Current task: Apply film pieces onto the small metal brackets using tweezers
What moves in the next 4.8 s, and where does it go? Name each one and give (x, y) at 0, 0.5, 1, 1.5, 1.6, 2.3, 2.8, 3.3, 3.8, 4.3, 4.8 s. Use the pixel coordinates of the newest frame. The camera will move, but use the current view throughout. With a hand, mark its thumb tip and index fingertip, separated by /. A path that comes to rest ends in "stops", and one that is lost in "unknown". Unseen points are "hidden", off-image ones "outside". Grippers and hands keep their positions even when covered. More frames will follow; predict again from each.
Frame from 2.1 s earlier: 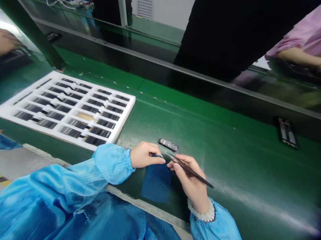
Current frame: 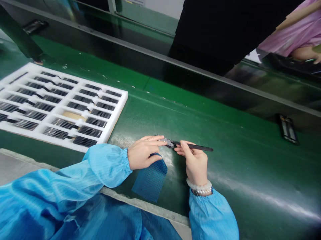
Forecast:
black tweezers: (193, 147) (193, 147) (193, 155) (178, 148) (178, 148) (189, 149) (193, 162) (185, 158) (193, 155) (190, 149) (190, 148)
blue film sheet: (150, 180) (150, 180) (150, 180) (152, 173) (152, 172) (150, 173) (153, 177) (152, 180) stops
small black metal bracket: (168, 142) (168, 142) (169, 142) (165, 141) (165, 141) (174, 141) stops
left hand: (161, 157)/(158, 157) (160, 156)/(158, 157) (160, 156)/(158, 157) (160, 151)/(158, 151) (160, 150)/(159, 150) (160, 152)/(158, 151) (164, 156)/(159, 156) (162, 158)/(157, 159) (161, 157)/(157, 156) (161, 157)/(157, 157) (161, 156)/(159, 155)
right hand: (181, 141)/(179, 142) (180, 142)/(179, 142) (180, 148)/(180, 145) (170, 148)/(170, 140) (170, 147)/(168, 141) (180, 146)/(181, 140) (179, 158)/(176, 150) (168, 158)/(168, 152) (178, 152)/(177, 148) (178, 145)/(178, 145) (178, 145)/(177, 145)

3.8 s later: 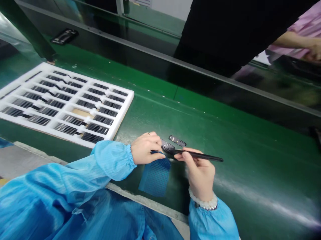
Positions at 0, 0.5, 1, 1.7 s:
black tweezers: (198, 155) (195, 149) (194, 149) (196, 157)

